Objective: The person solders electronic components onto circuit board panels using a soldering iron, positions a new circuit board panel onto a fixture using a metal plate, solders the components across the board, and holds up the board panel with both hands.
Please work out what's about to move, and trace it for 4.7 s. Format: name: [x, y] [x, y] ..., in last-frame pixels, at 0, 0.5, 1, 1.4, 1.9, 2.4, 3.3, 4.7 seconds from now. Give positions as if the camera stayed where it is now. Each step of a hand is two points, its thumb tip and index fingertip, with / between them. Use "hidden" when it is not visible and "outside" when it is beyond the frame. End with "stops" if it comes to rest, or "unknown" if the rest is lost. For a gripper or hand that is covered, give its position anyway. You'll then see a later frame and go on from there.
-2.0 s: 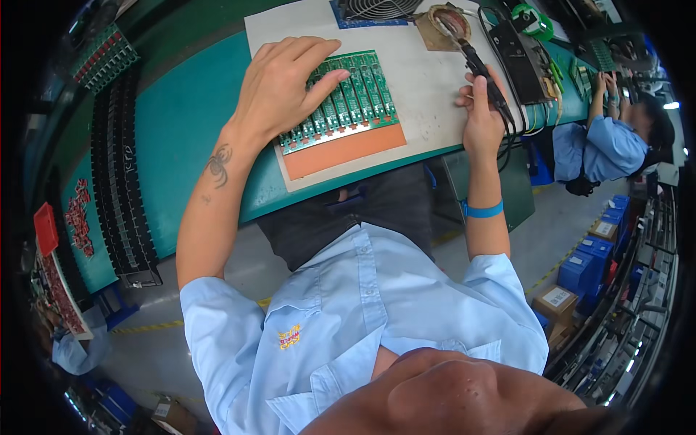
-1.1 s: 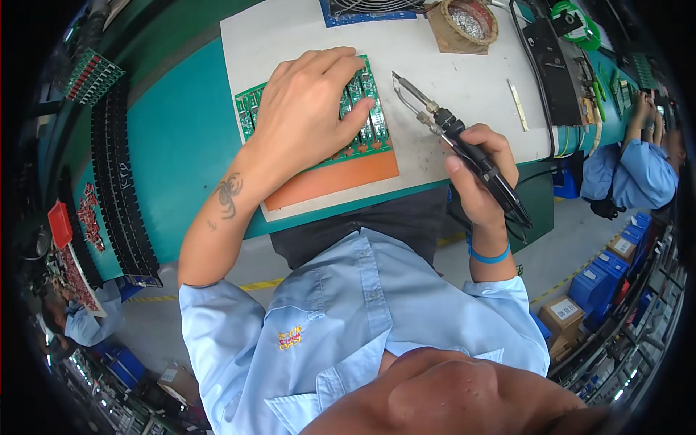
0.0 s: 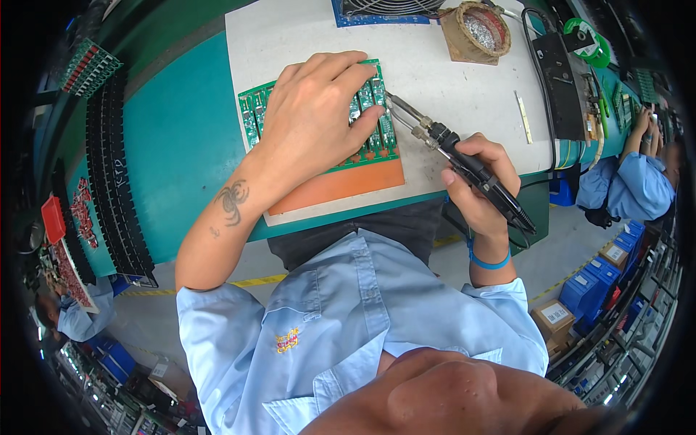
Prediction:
black soldering iron: [463, 162] [488, 142] [474, 169] [459, 159] [457, 160] [463, 165] [447, 162] [445, 167]
right hand: [441, 177]/[456, 147] [463, 152]/[485, 123] [451, 182]/[471, 149] [435, 177]/[450, 144] [435, 177]/[447, 143] [437, 181]/[452, 148] [427, 178]/[437, 146] [419, 183]/[427, 149]

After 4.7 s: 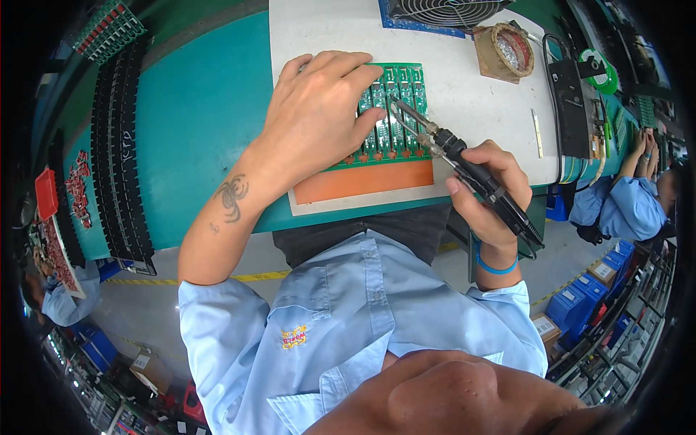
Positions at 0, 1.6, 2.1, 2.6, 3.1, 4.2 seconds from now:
black soldering iron: [472, 171] [465, 172] [455, 167] [534, 130] [471, 176] [452, 167]
right hand: [445, 184]/[457, 153] [442, 187]/[452, 157] [431, 181]/[442, 150] [497, 125]/[525, 105] [446, 192]/[465, 158] [429, 186]/[440, 151]

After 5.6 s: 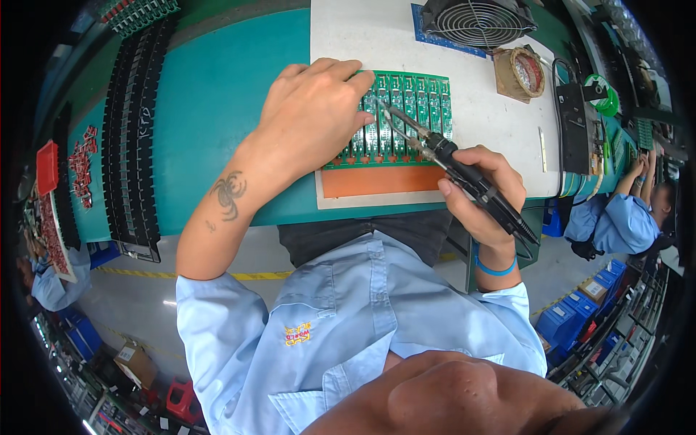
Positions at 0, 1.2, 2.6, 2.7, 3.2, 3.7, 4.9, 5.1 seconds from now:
black soldering iron: [463, 174] [443, 164] [433, 162] [433, 162] [444, 170] [542, 133] [421, 159] [421, 159]
right hand: [438, 189]/[453, 156] [423, 181]/[434, 149] [414, 179]/[424, 145] [414, 180]/[424, 145] [422, 189]/[433, 154] [520, 129]/[542, 114] [404, 177]/[401, 141] [403, 178]/[399, 142]

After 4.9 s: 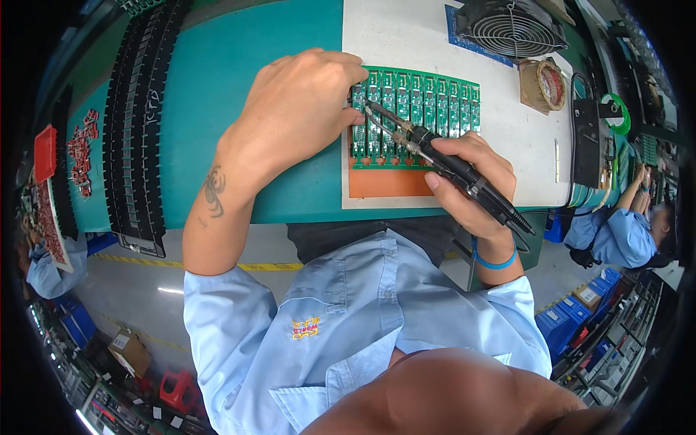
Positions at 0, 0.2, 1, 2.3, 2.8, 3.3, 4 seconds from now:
black soldering iron: [449, 165] [450, 165] [556, 152] [532, 152] [524, 181] [512, 196] [527, 191]
green circuit board panel: [414, 119] [414, 119] [412, 118] [411, 108] [428, 117] [406, 106] [405, 106]
orange fixture plate: [396, 184] [396, 184] [396, 184] [328, 150] [384, 170] [368, 169] [368, 168]
right hand: [430, 181]/[432, 145] [429, 182]/[430, 146] [531, 144]/[559, 128] [506, 142]/[536, 119] [502, 185]/[529, 156] [492, 202]/[509, 173] [507, 197]/[526, 167]

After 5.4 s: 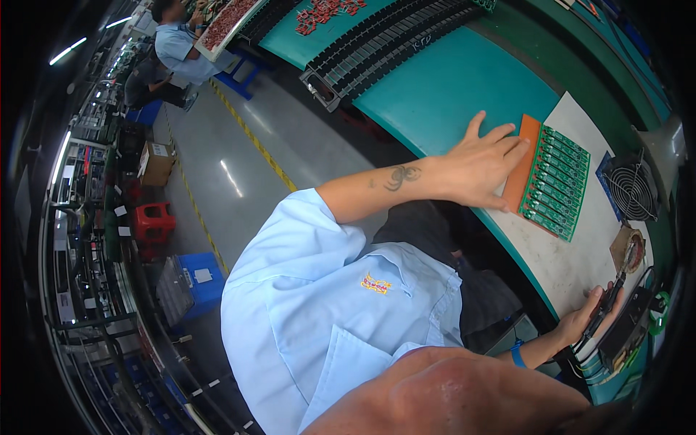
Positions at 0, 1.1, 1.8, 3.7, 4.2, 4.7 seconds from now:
black soldering iron: [605, 304] [601, 300] [543, 312] [540, 317] [544, 311] [543, 309]
green circuit board panel: [556, 183] [555, 204] [549, 206] stops
orange fixture plate: [521, 165] [552, 158] [525, 158] [511, 167] stops
left hand: [502, 202]/[523, 144] [525, 141]/[559, 141] [567, 160]/[572, 155] [560, 149]/[567, 143] unknown
right hand: [601, 290]/[619, 288] [588, 287]/[612, 286] [523, 314]/[550, 296] [520, 316]/[546, 298] [525, 310]/[550, 293] [525, 309]/[549, 292]

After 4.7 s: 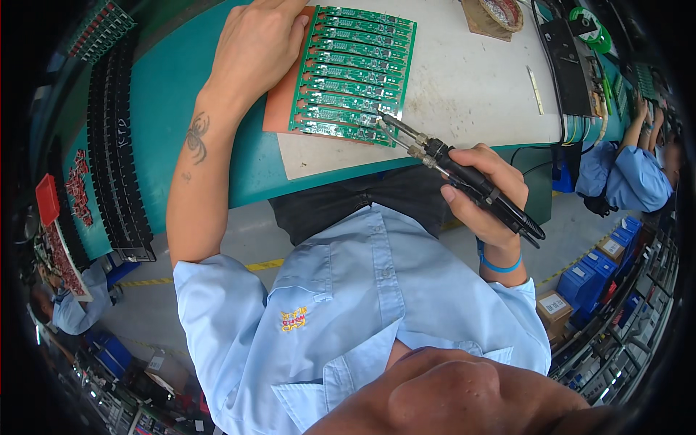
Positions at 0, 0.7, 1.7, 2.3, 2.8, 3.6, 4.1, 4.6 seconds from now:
black soldering iron: [462, 175] [533, 78] [521, 88] [522, 114] [493, 150] [468, 164] stops
green circuit board panel: [353, 75] [351, 76] [346, 71] [337, 70] [349, 75] stops
orange fixture plate: [282, 98] [282, 92] [279, 91] [274, 85] [280, 96] [282, 102] stops
left hand: [307, 18]/[312, 0] [295, 21]/[302, 2] [293, 21]/[302, 1] [289, 20]/outside [300, 19]/outside [312, 17]/outside unknown
right hand: [445, 193]/[448, 157] [506, 72]/[532, 53] [497, 70]/[516, 43] [505, 97]/[517, 78] [471, 163]/[479, 127] [447, 181]/[452, 145] stops

